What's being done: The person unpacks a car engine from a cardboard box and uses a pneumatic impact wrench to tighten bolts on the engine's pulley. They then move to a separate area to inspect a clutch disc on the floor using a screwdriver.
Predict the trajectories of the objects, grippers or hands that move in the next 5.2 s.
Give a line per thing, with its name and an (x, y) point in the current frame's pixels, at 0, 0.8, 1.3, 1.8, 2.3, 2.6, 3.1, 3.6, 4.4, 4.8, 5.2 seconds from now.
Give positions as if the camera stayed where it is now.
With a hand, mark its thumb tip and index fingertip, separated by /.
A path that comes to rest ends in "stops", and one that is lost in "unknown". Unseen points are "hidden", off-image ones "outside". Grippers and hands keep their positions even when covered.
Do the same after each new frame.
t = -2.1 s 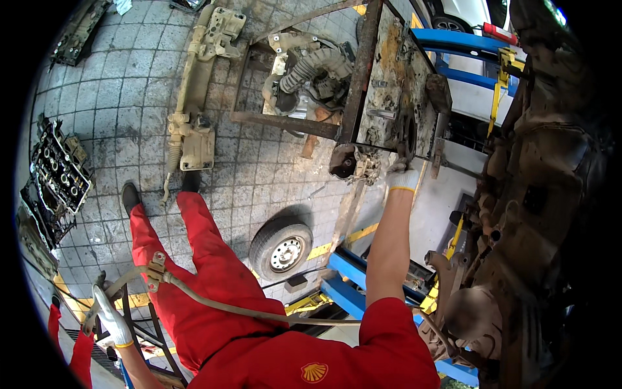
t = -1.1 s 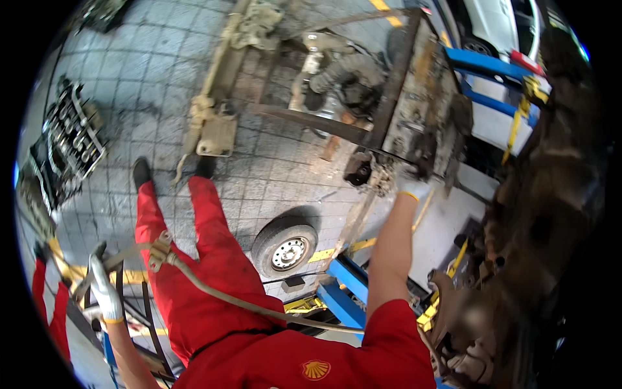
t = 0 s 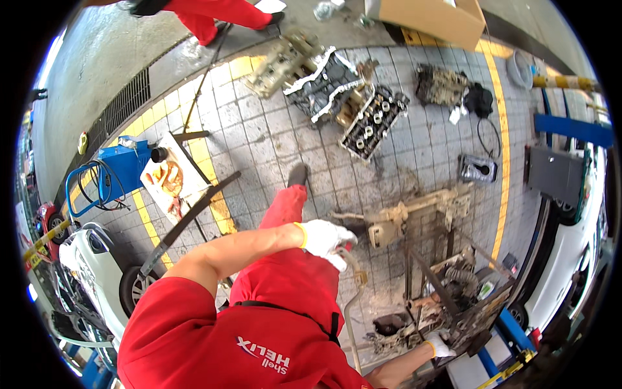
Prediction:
round metal clutch pressure plate: (470, 340) (467, 203) (431, 171) (377, 113) (315, 43) (281, 16) outside outside outside outside outside
left hand: (343, 270)/(353, 242) (245, 181)/(244, 162) (189, 145)/(187, 142) (143, 105)/(146, 108) (141, 95)/(145, 100) (135, 70)/(138, 76) (131, 43)/(134, 48) (134, 56)/(136, 66) (148, 2)/(148, 11) (141, 8)/(142, 13) outside
right hand: (456, 355)/(457, 341) (478, 242)/(475, 227) (447, 207)/(443, 200) (396, 129)/(396, 131) (327, 35)/(329, 42) (283, 1)/(292, 11) outside outside outside outside outside

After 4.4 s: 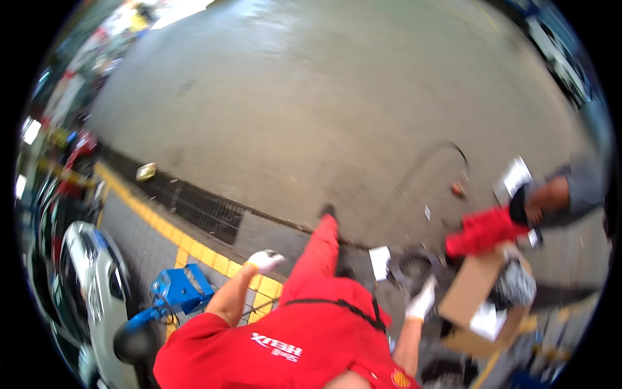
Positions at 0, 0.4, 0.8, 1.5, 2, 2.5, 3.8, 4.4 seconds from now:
round metal clutch pressure plate: (414, 268) (406, 242) (402, 206) (417, 207) (419, 215) (397, 205) (379, 154) (379, 154)
left hand: (284, 258)/(279, 260) (270, 223)/(268, 227) (281, 168)/(277, 174) (299, 170)/(296, 176) (292, 198)/(289, 204) (280, 247)/(278, 254) (277, 272)/(276, 279) (276, 193)/(275, 199)
right hand: (430, 280)/(431, 275) (422, 247)/(422, 248) (425, 208)/(420, 212) (440, 202)/(430, 217) (438, 204)/(433, 219) (407, 190)/(407, 205) (391, 185)/(390, 193) (417, 213)/(416, 224)

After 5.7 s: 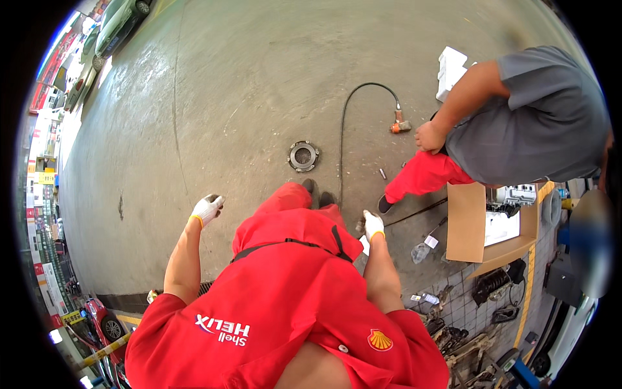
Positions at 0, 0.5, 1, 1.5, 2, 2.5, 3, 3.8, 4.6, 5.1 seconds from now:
left hand: (225, 197)/(224, 201) (241, 196)/(239, 198) (233, 220)/(234, 224) (224, 178)/(225, 182) (203, 200)/(205, 205) (215, 157)/(217, 162) (243, 157)/(241, 159) (332, 179)/(329, 175) (353, 266)/(352, 261) (340, 341)/(342, 334)
right hand: (366, 210)/(365, 212) (370, 221)/(370, 222) (359, 222)/(362, 224) (358, 210)/(359, 213) (319, 170)/(330, 180) (302, 240)/(324, 250) (312, 264)/(313, 268) (268, 285)/(265, 280) (248, 306)/(248, 301) (236, 322)/(238, 317)

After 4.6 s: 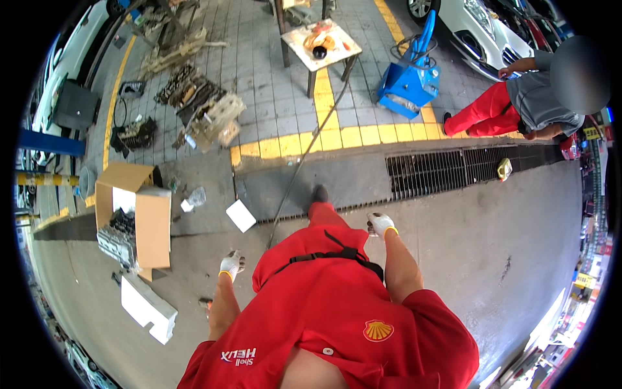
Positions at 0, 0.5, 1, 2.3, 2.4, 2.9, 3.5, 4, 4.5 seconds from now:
orange air blow gun with long nozzle: (319, 30) (319, 30) (319, 30) (342, 25) (362, 44) (289, 153) (275, 287) (294, 311) (298, 274)
left hand: (238, 250)/(240, 252) (259, 161)/(259, 166) (296, 63)/(291, 68) (320, 29)/(319, 29) (331, 38)/(331, 41) (303, 126)/(308, 132) (280, 257)/(296, 281) (292, 303)/(299, 302) (288, 272)/(294, 268)
right hand: (367, 214)/(366, 217) (394, 186)/(391, 190) (375, 223)/(370, 227) (317, 164)/(315, 172) (325, 144)/(329, 157) (273, 181)/(282, 201) (252, 282)/(249, 286) (246, 319)/(245, 319) (185, 315)/(185, 310)

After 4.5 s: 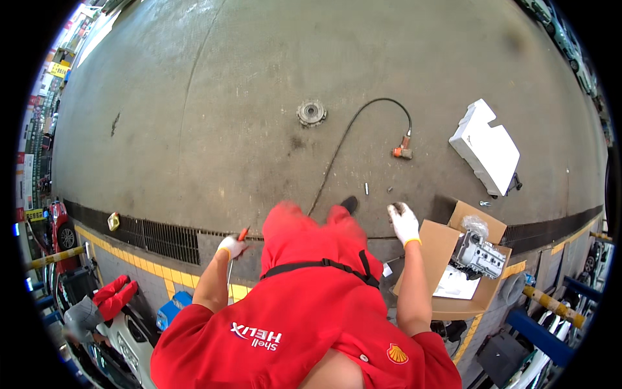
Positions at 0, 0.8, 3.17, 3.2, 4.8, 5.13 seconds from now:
orange air blow gun with long nozzle: (241, 237) (322, 148) (397, 292) (398, 290) (389, 195) (372, 221)
black air hose: (337, 150) (337, 150) (341, 143) (340, 142) (341, 179) (320, 228)
left hand: (246, 245)/(242, 246) (327, 152)/(321, 151) (402, 286)/(401, 290) (402, 285)/(401, 288) (406, 197)/(385, 191) (386, 229)/(368, 221)
right hand: (389, 207)/(393, 206) (429, 239)/(425, 243) (416, 143)/(418, 143) (415, 144)/(417, 144) (416, 149)/(405, 144) (408, 182)/(392, 175)

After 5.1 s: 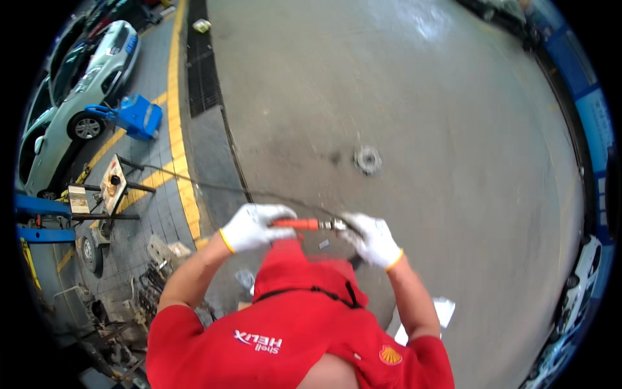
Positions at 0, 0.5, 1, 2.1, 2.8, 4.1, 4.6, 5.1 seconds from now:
orange air blow gun with long nozzle: (294, 225) (215, 221) (196, 173) (210, 91) (263, 174) (329, 195) (320, 162) (328, 168)
black air hose: (267, 195) (177, 196) (173, 158) (155, 110) (310, 196) (318, 231) (328, 209) (326, 211)
left hand: (293, 235)/(293, 220) (213, 233)/(215, 216) (192, 180)/(194, 168) (197, 83)/(203, 78) (177, 123)/(175, 123) (197, 111)/(195, 113) (256, 111)/(254, 113) (307, 146)/(307, 148)
right hand: (343, 237)/(342, 220) (253, 225)/(249, 209) (238, 172)/(236, 161) (201, 105)/(225, 97) (254, 181)/(267, 186) (320, 188)/(316, 201) (312, 156)/(313, 173) (324, 162)/(321, 174)

